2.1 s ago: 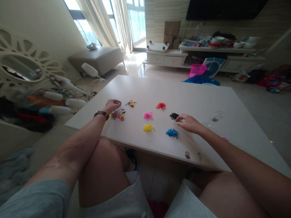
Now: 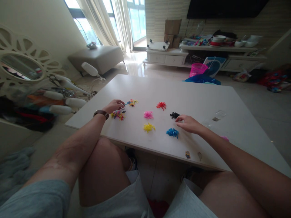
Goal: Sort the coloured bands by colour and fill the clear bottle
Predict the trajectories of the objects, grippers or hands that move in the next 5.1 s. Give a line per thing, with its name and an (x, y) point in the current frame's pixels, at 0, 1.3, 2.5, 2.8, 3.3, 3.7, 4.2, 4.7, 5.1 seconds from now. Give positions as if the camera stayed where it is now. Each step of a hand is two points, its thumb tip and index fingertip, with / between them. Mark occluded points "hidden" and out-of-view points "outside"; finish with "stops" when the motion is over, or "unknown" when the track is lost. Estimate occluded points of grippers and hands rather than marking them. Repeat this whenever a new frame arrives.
black band: hidden (124, 101) hidden hidden hidden hidden (169, 122) stops
left hand: (125, 107)/(125, 105) (125, 104)/(123, 103) (117, 109)/(114, 107) (118, 111)/(117, 110) (122, 113)/(121, 111) (146, 112)/(145, 111) (171, 125)/(171, 120) (170, 130)/(172, 122) (169, 130)/(171, 123)
right hand: (177, 123)/(176, 123) (177, 124)/(175, 124) (177, 124)/(175, 124) (177, 124)/(175, 124) (176, 123)/(175, 124) (172, 121)/(171, 121) (171, 123)/(169, 123) (170, 126)/(164, 125) (168, 127)/(166, 129)

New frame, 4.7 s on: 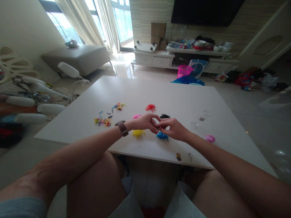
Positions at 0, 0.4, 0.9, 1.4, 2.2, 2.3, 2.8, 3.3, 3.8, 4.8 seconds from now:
black band: (159, 125) (159, 125) (160, 125) (160, 125) (160, 124) (161, 123) (170, 116) (169, 117) hidden hidden
blue band: hidden hidden hidden hidden hidden hidden (156, 124) (158, 128) (160, 129) (157, 130)
left hand: (159, 134)/(162, 125) (159, 134)/(161, 126) (158, 130)/(158, 123) (141, 117)/(140, 114) (157, 128)/(157, 128) (157, 127)/(157, 127) (155, 126)/(154, 126) (156, 129)/(156, 130) (159, 129)/(159, 129) (110, 122)/(111, 119)
right hand: (160, 129)/(154, 129) (159, 131)/(156, 133) (162, 126)/(160, 127) (163, 126)/(162, 127) (162, 125)/(160, 126) (163, 122)/(161, 123) (172, 118)/(170, 118) (170, 119)/(170, 119) (167, 120)/(166, 121) (160, 130)/(158, 130)

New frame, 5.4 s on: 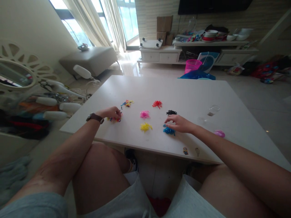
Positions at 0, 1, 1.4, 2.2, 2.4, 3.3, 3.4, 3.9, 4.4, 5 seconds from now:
left hand: (120, 119)/(119, 119) (121, 111)/(120, 111) (122, 111)/(119, 110) (116, 115)/(115, 115) stops

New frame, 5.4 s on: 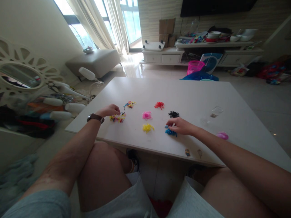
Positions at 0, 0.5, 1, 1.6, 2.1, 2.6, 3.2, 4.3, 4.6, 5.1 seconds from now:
blue band: (121, 113) (139, 113) (158, 122) (159, 123) (158, 122) (158, 122) (158, 122) (164, 125) (167, 127) hidden
left hand: (120, 115)/(119, 115) (137, 114)/(136, 114) (156, 123)/(155, 122) (156, 124)/(155, 124) (155, 123)/(155, 123) (155, 123)/(155, 123) (156, 123)/(155, 123) (158, 124)/(158, 122) stops
right hand: (169, 128)/(167, 128) (169, 128)/(167, 128) (167, 129)/(163, 127) (168, 129)/(165, 128) (168, 129)/(165, 129) (168, 129)/(165, 129) (168, 129)/(164, 128) (168, 128)/(165, 129) (168, 128)/(168, 130) (167, 132)/(158, 125)

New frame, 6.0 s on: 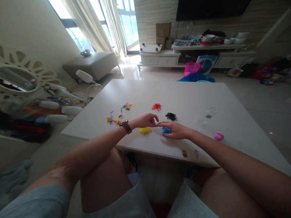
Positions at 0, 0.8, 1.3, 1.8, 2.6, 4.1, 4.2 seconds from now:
black band: (156, 125) (157, 124) (171, 117) (173, 117) hidden hidden hidden
red band: hidden hidden hidden (148, 114) (153, 107) hidden hidden
left hand: (157, 127)/(158, 124) (157, 128)/(158, 124) (155, 126)/(156, 123) (147, 115)/(149, 115) (153, 110)/(155, 106) (123, 105)/(125, 103) (124, 108)/(126, 106)
right hand: (164, 135)/(154, 127) (164, 131)/(156, 126) (174, 118)/(171, 117) (175, 119)/(173, 117) stops

